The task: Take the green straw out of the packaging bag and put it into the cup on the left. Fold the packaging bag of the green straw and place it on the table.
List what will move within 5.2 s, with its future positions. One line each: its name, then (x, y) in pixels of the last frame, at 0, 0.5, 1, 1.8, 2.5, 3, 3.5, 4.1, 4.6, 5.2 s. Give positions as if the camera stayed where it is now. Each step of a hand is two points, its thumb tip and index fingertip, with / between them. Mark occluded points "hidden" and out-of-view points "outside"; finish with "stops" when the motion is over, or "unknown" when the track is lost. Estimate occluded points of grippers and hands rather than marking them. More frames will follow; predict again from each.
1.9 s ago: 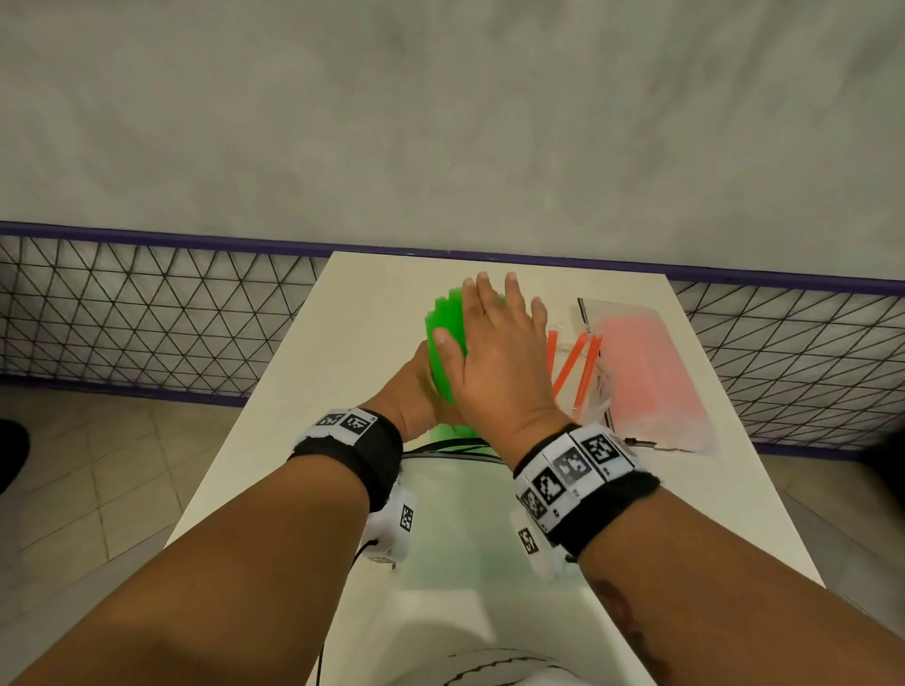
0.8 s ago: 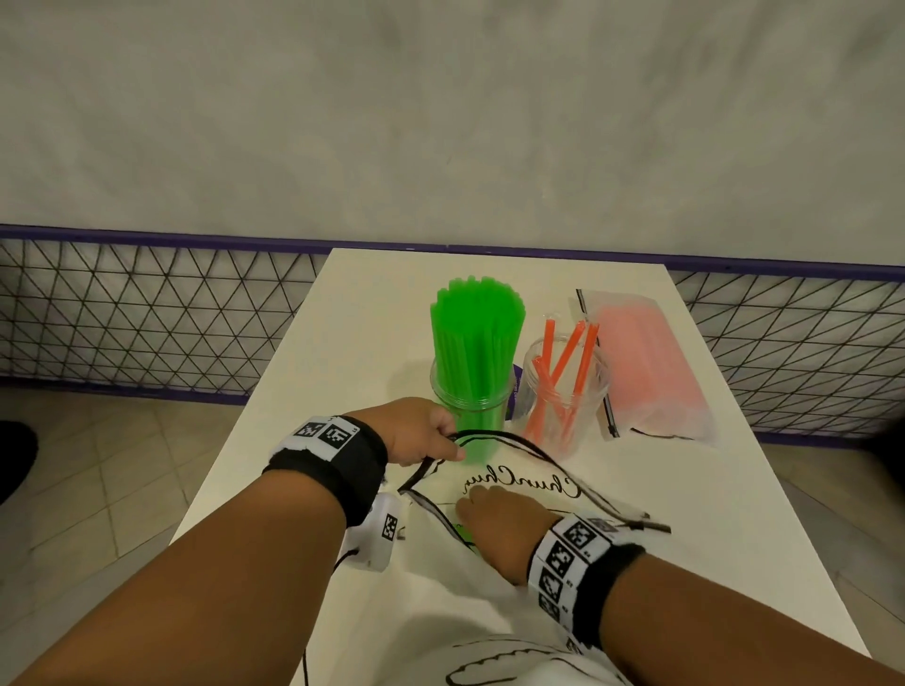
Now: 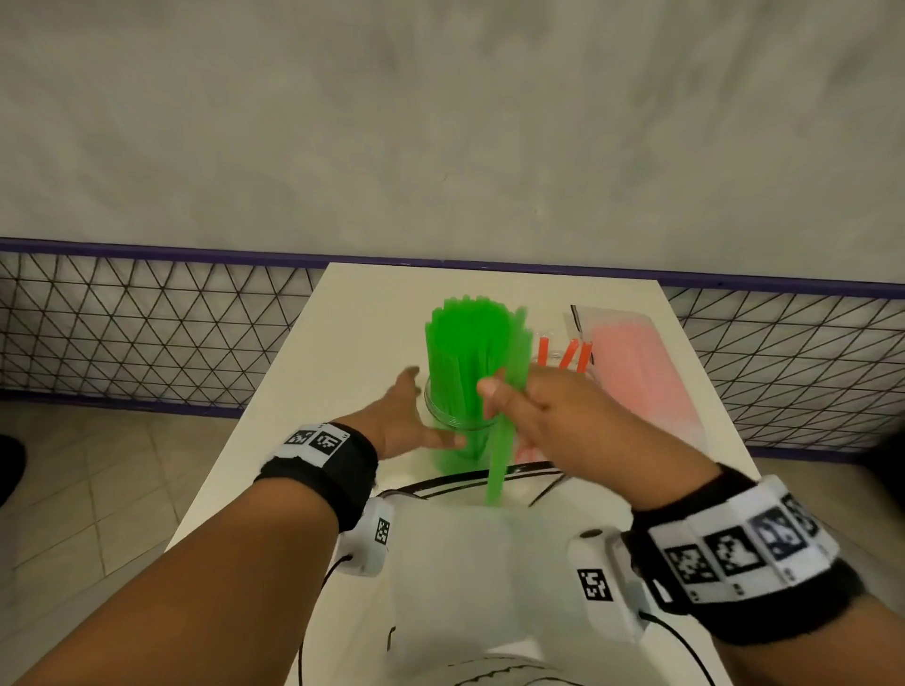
frosted ChunChun zip bag for green straws: (488, 569) (488, 569) (488, 569) (488, 569) (488, 569) (484, 552) (471, 531) (496, 345) (478, 310) (494, 338)
small bunch of green straws: (508, 403) (546, 334) (488, 335) hidden hidden hidden hidden hidden hidden hidden
left hand: (467, 444)/(425, 370) (477, 365)/(462, 314) (481, 360)/(467, 319) (488, 348)/(481, 332) (455, 511)/(422, 448) (434, 457)/(444, 437) (410, 514)/(426, 497) (424, 333)/(428, 325) (435, 329)/(436, 268) (434, 327)/(428, 326)
right hand: (476, 383)/(477, 423) (503, 335)/(511, 359) (461, 357)/(473, 355) (427, 361)/(450, 287) (485, 561)/(499, 483) (486, 518)/(495, 513) (475, 447)/(470, 449) (564, 340)/(610, 273) (509, 335)/(497, 265) (539, 340)/(529, 315)

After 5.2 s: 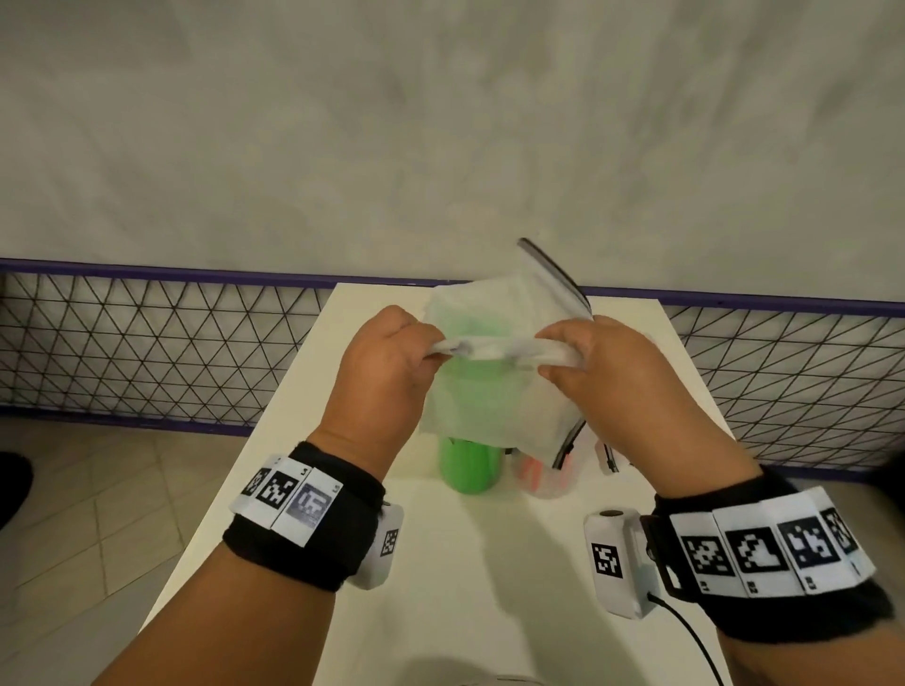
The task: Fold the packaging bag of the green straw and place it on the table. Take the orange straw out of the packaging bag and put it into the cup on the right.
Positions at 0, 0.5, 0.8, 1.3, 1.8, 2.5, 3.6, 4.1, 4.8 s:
frosted ChunChun zip bag for green straws: (502, 361) (499, 339) (517, 362) (505, 333) (337, 353) (361, 417) stops
frosted ChunChun zip bag of orange straws: (652, 404) (652, 404) (652, 404) (652, 404) (652, 404) (652, 404) (773, 262) (471, 447) (510, 567)
left hand: (443, 347)/(437, 347) (387, 267)/(384, 259) (460, 343)/(397, 310) (471, 355)/(457, 307) (306, 406)/(292, 371) (527, 480)/(531, 462) (608, 548)/(625, 518) (617, 548)/(613, 530) (546, 486)/(545, 467)
right hand: (543, 360)/(533, 336) (573, 292)/(597, 302) (600, 290)/(623, 294) (499, 372)/(597, 273) (628, 368)/(665, 335) (626, 438)/(631, 415) (717, 365)/(732, 366) (592, 415)/(602, 414) (560, 494)/(561, 473)

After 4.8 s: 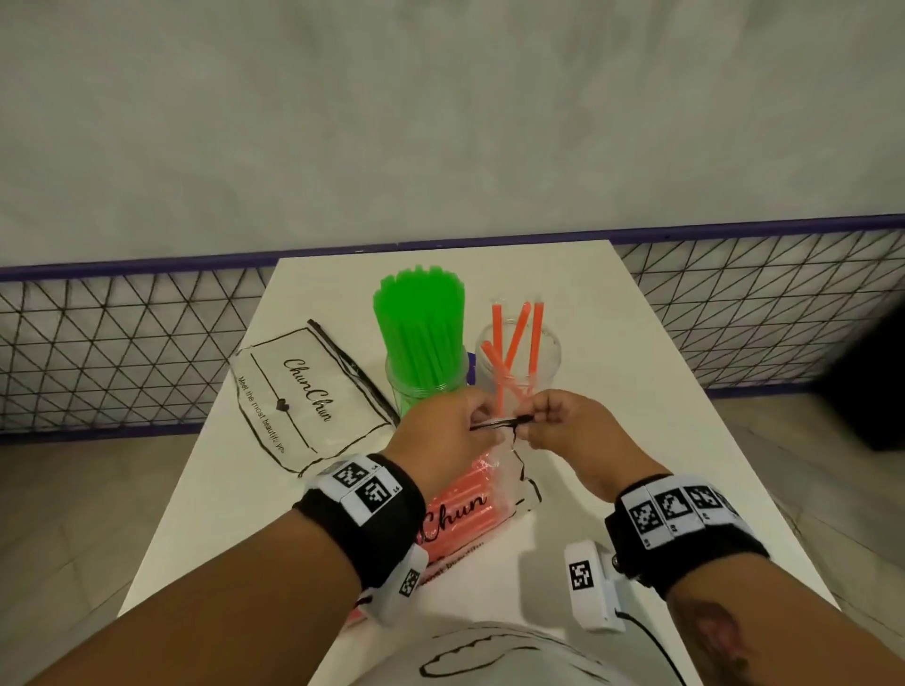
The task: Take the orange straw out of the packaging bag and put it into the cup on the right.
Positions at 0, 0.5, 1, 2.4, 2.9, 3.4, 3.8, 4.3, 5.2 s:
frosted ChunChun zip bag of orange straws: (455, 512) (472, 518) (452, 500) (446, 501) (452, 532) (423, 494) (418, 502) (430, 509) (480, 512)
left hand: (503, 432)/(502, 414) (521, 415)/(518, 419) (473, 438)/(476, 438) unknown
right hand: (520, 438)/(519, 417) (528, 425)/(526, 420) (485, 435)/(470, 423) (476, 445)/(461, 445) (464, 406)/(463, 421) (460, 469)/(436, 439) (458, 469)/(454, 458) (473, 503)/(469, 520) (476, 455)/(467, 442)

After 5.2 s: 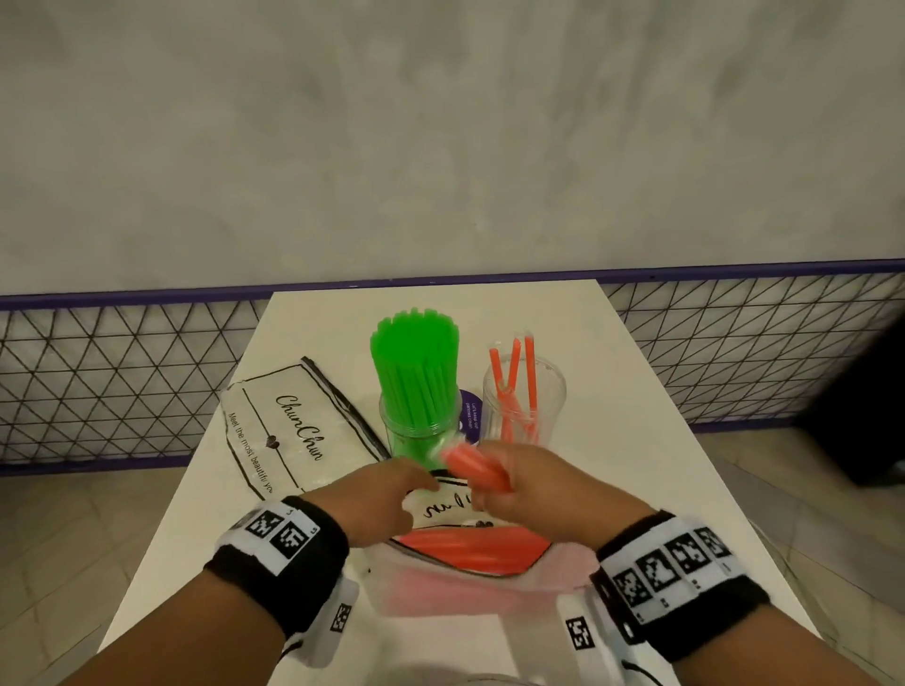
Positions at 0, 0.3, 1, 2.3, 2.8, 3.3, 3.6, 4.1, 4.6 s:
frosted ChunChun zip bag of orange straws: (474, 559) (494, 558) (494, 558) (464, 561) (448, 569) (461, 586) (477, 596) (482, 569) (517, 556)
bunch of wrapped orange straws: (481, 468) (597, 319) (521, 377) (515, 401) (515, 401) (515, 401) (515, 401) hidden hidden
bunch of wrapped orange straws: hidden hidden hidden hidden hidden hidden (445, 562) (511, 446) (554, 326)
left hand: (404, 521)/(441, 484) (498, 442)/(529, 407) (499, 437)/(516, 427) (447, 491)/(444, 507) (448, 494)/(451, 485) (448, 516)/(492, 473) (405, 572)/(467, 497) (427, 551)/(463, 486) (504, 460)/(526, 390)
right hand: (470, 501)/(462, 487) (555, 306)/(558, 293) (497, 366)/(518, 322) (476, 522)/(456, 485) (473, 572)/(467, 564) (454, 592)/(445, 530) (470, 564)/(469, 561) (458, 428)/(453, 411) (530, 293)/(539, 275)

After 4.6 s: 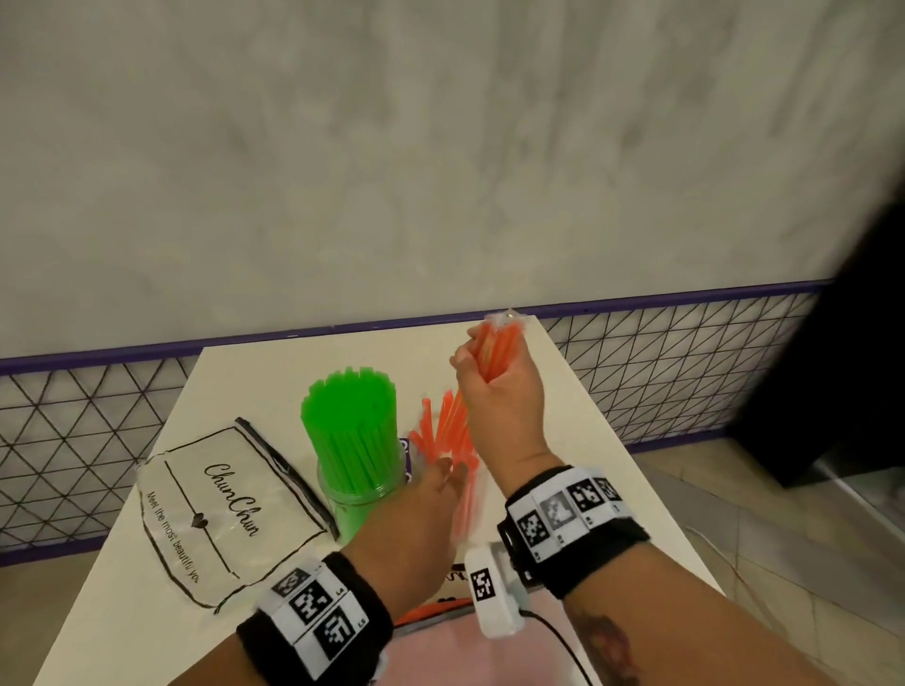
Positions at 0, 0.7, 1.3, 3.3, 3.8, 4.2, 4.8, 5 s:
frosted ChunChun zip bag of orange straws: (467, 639) (467, 639) (467, 639) (498, 586) (516, 597) (435, 641) (433, 660) (439, 660)
bunch of wrapped orange straws: hidden hidden hidden hidden hidden (410, 577) (413, 555) (417, 553)
left hand: (451, 520)/(468, 444) (439, 546)/(469, 498) (453, 534)/(465, 512) unknown
right hand: (463, 349)/(468, 333) (420, 425)/(425, 379) (411, 430)/(386, 367) (394, 634)/(406, 621) (411, 614)/(408, 592) (398, 582)/(403, 585) (405, 561)/(418, 564) (417, 555)/(416, 556)

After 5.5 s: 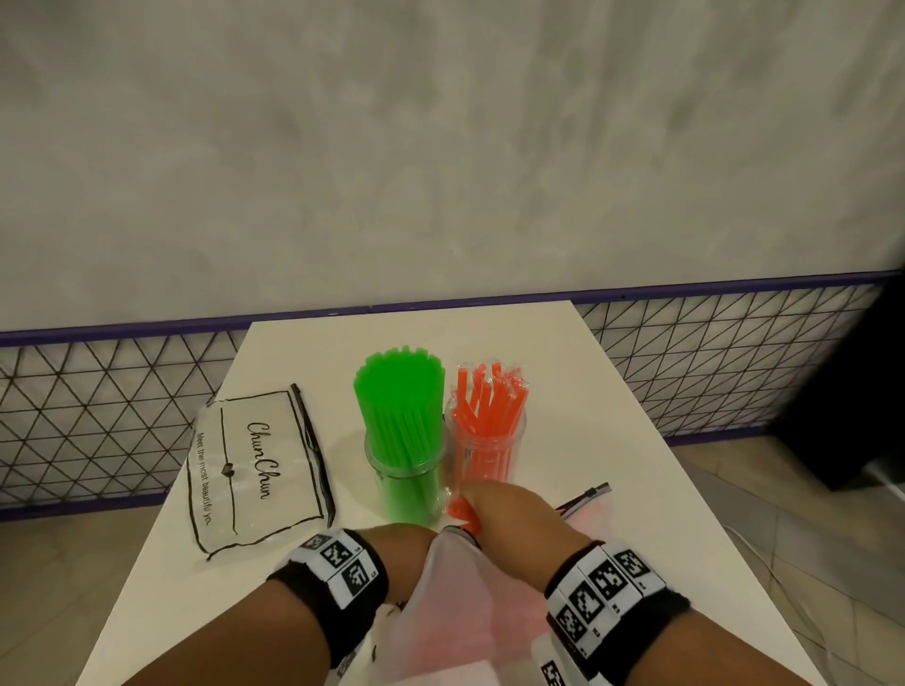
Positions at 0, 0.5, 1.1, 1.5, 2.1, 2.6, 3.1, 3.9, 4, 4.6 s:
frosted ChunChun zip bag of orange straws: (474, 605) (467, 631) (484, 614) (480, 615) (512, 577) (512, 577) (512, 577) (471, 635) (474, 643) (473, 644)
bunch of wrapped orange straws: (462, 512) (449, 526) (472, 510) (482, 470) (543, 344) hidden hidden hidden hidden hidden
bunch of wrapped orange straws: hidden hidden hidden hidden hidden hidden hidden hidden (462, 592) (459, 573)
left hand: (445, 570)/(443, 575) (430, 607)/(432, 593) (453, 575)/(464, 575) (449, 590)/(444, 592) (495, 460)/(478, 401) (498, 464)/(495, 396) (485, 460)/(495, 411) (445, 594)/(447, 598) (444, 606)/(447, 588) (425, 607)/(435, 577)
right hand: (453, 509)/(459, 511) (447, 540)/(435, 505) (461, 519)/(449, 473) (469, 481)/(478, 483) (556, 276)/(570, 276) (482, 363)/(499, 286) (452, 398)/(450, 343) (480, 557)/(494, 567) (474, 591)/(486, 584) (486, 588)/(480, 579)

